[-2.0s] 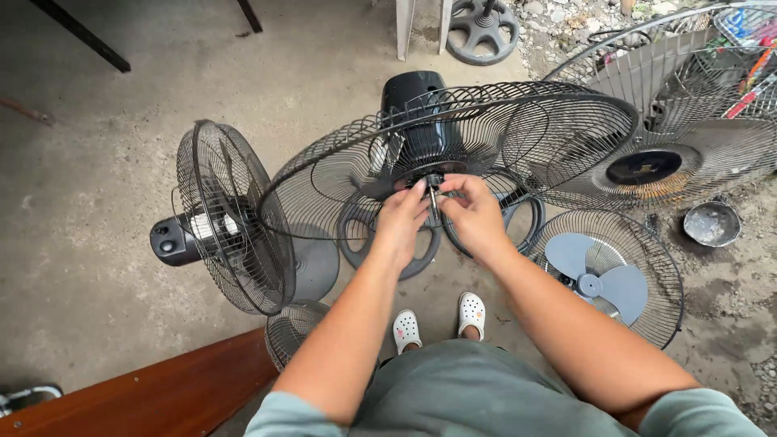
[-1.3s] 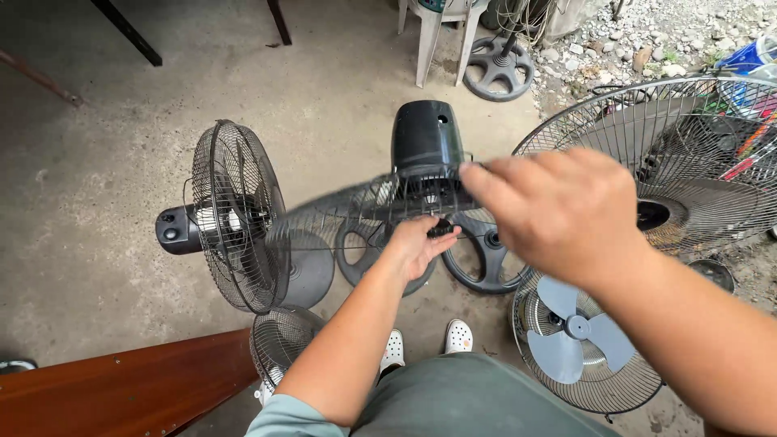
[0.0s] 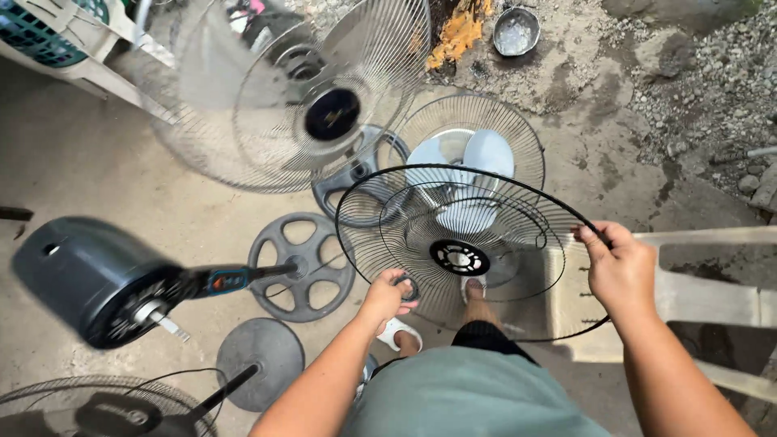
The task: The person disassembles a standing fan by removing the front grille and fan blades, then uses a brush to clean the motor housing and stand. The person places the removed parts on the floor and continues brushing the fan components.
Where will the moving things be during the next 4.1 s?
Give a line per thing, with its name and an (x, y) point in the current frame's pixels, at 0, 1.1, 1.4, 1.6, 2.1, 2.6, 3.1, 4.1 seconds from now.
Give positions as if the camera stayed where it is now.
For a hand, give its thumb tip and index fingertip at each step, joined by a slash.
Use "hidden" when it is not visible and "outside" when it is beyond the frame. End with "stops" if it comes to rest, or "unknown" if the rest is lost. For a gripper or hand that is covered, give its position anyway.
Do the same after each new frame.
black wire rear fan grille: (467, 252) (440, 229) (394, 250) (382, 258) (368, 251) (349, 270) (364, 278) (463, 212)
black plastic lock nut: (407, 288) hidden hidden hidden hidden (400, 297) (464, 219) (572, 204)
left hand: (407, 284)/(405, 275) (451, 256)/(443, 227) (222, 259)/(202, 248) (208, 270)/(230, 257) (373, 380)/(369, 350) (411, 300)/(408, 282) (460, 223)/(455, 211) (364, 301)/(352, 277)
right hand: (583, 231)/(584, 230) (575, 198)/(560, 206) (539, 209)/(526, 219) (521, 210)/(510, 221) (490, 211)/(481, 223) (470, 222)/(461, 236) (461, 228)/(461, 228) (570, 206)/(564, 210)

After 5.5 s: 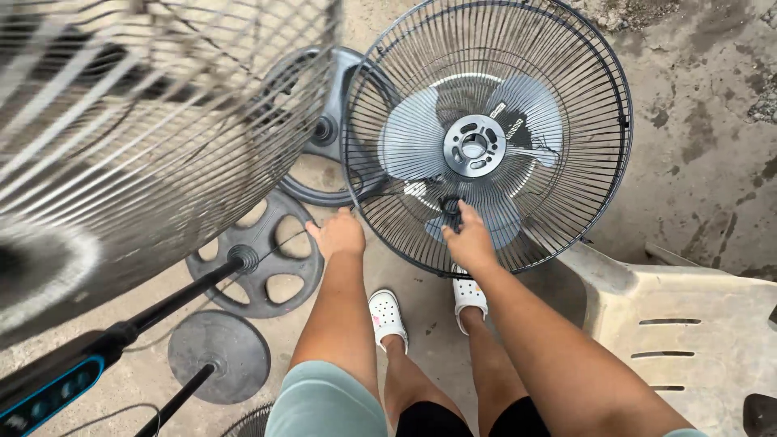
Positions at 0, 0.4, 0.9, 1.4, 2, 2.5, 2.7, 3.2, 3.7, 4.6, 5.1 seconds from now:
black wire rear fan grille: (483, 140) (477, 182) stops
black plastic lock nut: (452, 209) (451, 232) stops
black power cord with white plug: (285, 243) (293, 307) (55, 416) outside outside outside outside stops
left hand: (350, 219)/(349, 220) (369, 294)/(366, 288) outside outside outside outside outside outside outside outside outside
right hand: (446, 228)/(464, 202) (411, 305)/(407, 257) outside outside outside outside/(56, 392) outside outside outside outside outside

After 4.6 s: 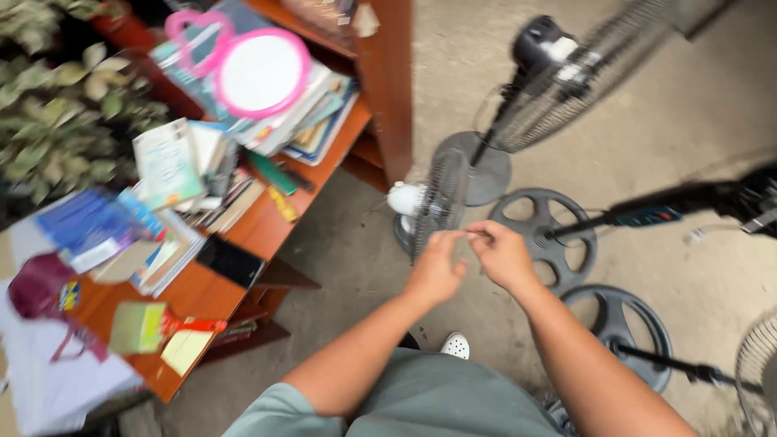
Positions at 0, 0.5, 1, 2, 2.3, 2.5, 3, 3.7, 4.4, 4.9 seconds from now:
green paintbrush with orange handle: (155, 328) (155, 328) (171, 402) (735, 399) outside outside outside outside outside outside
left hand: (463, 261)/(460, 231) (313, 304)/(297, 288) (245, 373)/(236, 383) (627, 400)/(625, 407) (633, 424)/(628, 427) (658, 426)/(646, 426) (673, 410)/(675, 423) outside outside outside
right hand: (474, 238)/(472, 230) (319, 281)/(315, 273) (280, 324)/(276, 319) (611, 395)/(604, 385) (606, 418)/(595, 413) (638, 428)/(616, 415) (673, 417)/(658, 407) outside outside outside

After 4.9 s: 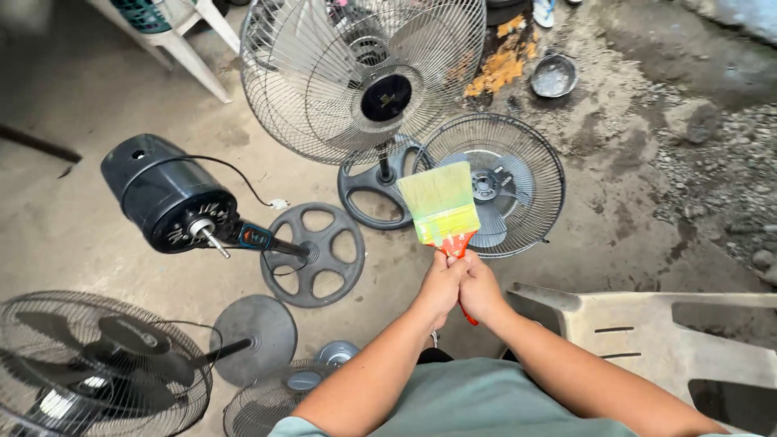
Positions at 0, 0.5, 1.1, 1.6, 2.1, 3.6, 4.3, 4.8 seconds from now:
black standing fan with bare motor shaft: (168, 194) (168, 194) (168, 194) (168, 194) (150, 213) (119, 192) (126, 209) (126, 209)
black power cord with white plug: (212, 159) (212, 159) (212, 159) (212, 159) (212, 159) (212, 159) (53, 244) (53, 283)
green paintbrush with orange handle: (444, 222) (439, 222) (413, 225) (296, 231) (255, 205) (260, 216) (245, 265) (211, 240)
left hand: (468, 255)/(463, 243) (456, 264)/(453, 252) (439, 260)/(434, 244) (253, 269)/(233, 266) (228, 241)/(238, 247) (130, 180)/(121, 174) (52, 314)/(73, 303) (62, 327)/(82, 315)
right hand: (451, 258)/(446, 254) (443, 264)/(439, 265) (425, 263)/(419, 260) (317, 246)/(323, 231) (306, 226)/(316, 210) (303, 227)/(305, 211) (290, 277)/(292, 260) (251, 293)/(249, 266)

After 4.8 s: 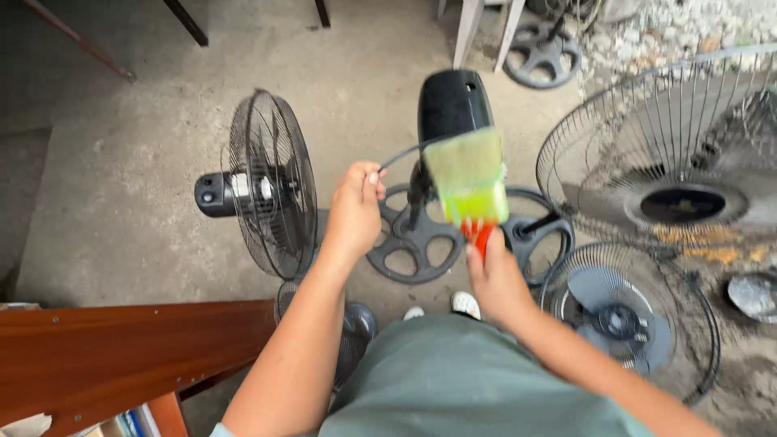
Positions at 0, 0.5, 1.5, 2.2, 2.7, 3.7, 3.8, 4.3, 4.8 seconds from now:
black standing fan with bare motor shaft: (455, 121) (455, 121) (455, 121) (455, 121) (455, 121) (433, 136) (431, 129) (437, 132) (439, 133)
black power cord with white plug: (410, 149) (425, 149) (427, 159) (427, 165) (426, 158) (449, 224) stops
green paintbrush with orange handle: (471, 194) (499, 212) (486, 213) (523, 208) (504, 191) (540, 195) (531, 167) (494, 173) (483, 196)
left hand: (372, 177)/(380, 178) (377, 182)/(386, 183) (383, 190)/(390, 192) (386, 195)/(394, 195) (390, 192)/(397, 192) (430, 180)/(402, 189) (431, 179)/(409, 196) (442, 193)/(436, 201) (442, 186)/(433, 196)
right hand: (466, 255)/(475, 233) (506, 260)/(520, 246) (488, 254)/(499, 242) (505, 245)/(519, 227) (508, 246)/(523, 234) (554, 243)/(559, 222) (549, 218)/(556, 194) (522, 215)/(526, 195) (508, 230)/(510, 214)

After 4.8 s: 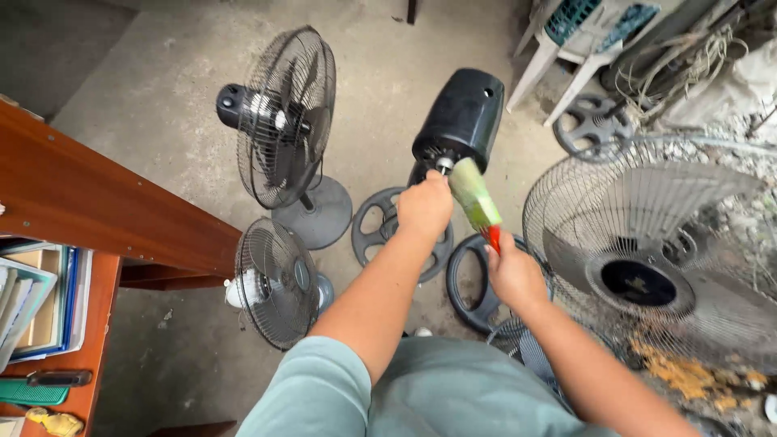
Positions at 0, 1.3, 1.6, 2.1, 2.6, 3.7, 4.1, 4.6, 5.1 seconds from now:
green paintbrush with orange handle: (478, 204) (453, 173) (467, 175) (427, 186) (414, 213) (417, 127) (421, 179) (435, 157) (449, 164)
left hand: (444, 176)/(433, 184) (454, 190)/(449, 190) (459, 191)/(452, 192) (457, 200)/(446, 191) (428, 205)/(427, 197) (469, 205)/(470, 204) (465, 209)/(466, 214) (452, 198)/(452, 209) (436, 191)/(435, 204)
right hand: (486, 245)/(496, 233) (470, 234)/(485, 211) (485, 232)/(496, 213) (434, 264)/(440, 257) (413, 253)/(426, 232) (438, 212)/(441, 183) (472, 221)/(466, 206) (474, 212)/(477, 199) (492, 226)/(480, 195)

